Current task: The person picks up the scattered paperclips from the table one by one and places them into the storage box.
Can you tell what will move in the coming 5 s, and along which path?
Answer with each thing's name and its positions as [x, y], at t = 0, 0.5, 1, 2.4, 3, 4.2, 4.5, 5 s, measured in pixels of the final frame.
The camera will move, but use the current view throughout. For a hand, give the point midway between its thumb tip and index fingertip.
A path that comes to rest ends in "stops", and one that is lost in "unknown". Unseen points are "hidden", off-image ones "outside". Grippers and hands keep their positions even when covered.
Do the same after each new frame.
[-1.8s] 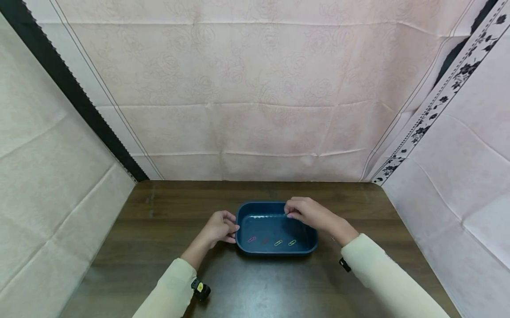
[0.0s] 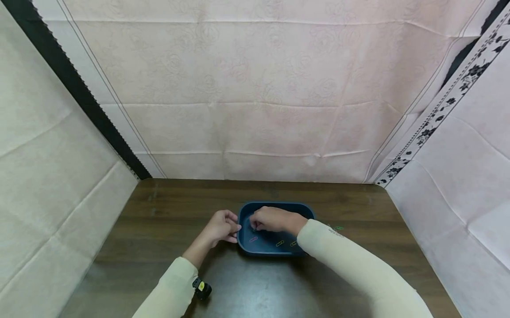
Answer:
right hand: [253, 230] [249, 232] [249, 233] [262, 225] [275, 221] [317, 213] [326, 214] [337, 219]

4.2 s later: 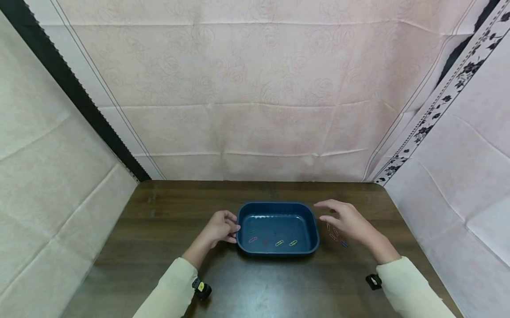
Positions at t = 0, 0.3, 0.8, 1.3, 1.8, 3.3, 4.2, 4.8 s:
right hand: [315, 212] [324, 213] [335, 218] [338, 222] [337, 225] [336, 226] [336, 225] [335, 217]

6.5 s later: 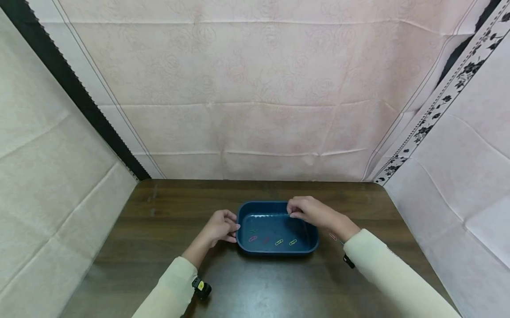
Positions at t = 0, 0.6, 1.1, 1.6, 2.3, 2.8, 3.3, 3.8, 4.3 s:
green paperclip: [289, 216] [275, 222] [268, 227] hidden hidden hidden [265, 232] stops
right hand: [288, 216] [274, 222] [267, 227] [264, 230] [261, 231] [261, 231] [265, 226] [271, 224] [281, 219]

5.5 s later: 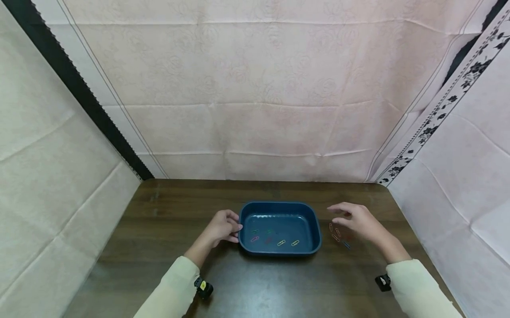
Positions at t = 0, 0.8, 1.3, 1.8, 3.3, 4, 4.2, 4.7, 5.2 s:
red paperclip: [348, 236] [348, 236] [348, 236] [349, 237] [350, 237] [342, 227] [338, 225] [324, 220] [308, 219]
right hand: [329, 215] [345, 231] [346, 236] [348, 239] [350, 237] [341, 227] [337, 225] [322, 220] [306, 218]

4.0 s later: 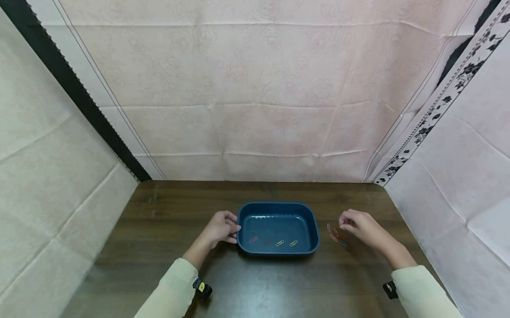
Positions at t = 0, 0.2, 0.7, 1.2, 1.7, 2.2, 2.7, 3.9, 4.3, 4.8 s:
red paperclip: [339, 227] [335, 225] [322, 220] [306, 219] [293, 221] [284, 225] [279, 230] hidden [277, 233] [277, 233]
right hand: [339, 227] [335, 225] [320, 220] [305, 218] [292, 221] [282, 227] [277, 230] [276, 233] [277, 229] [279, 223]

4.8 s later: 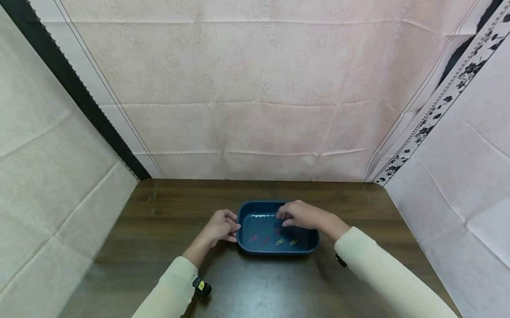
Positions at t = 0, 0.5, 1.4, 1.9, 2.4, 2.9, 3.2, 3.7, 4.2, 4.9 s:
right hand: [279, 222] [290, 217] [324, 218] [337, 224] [340, 231] stops

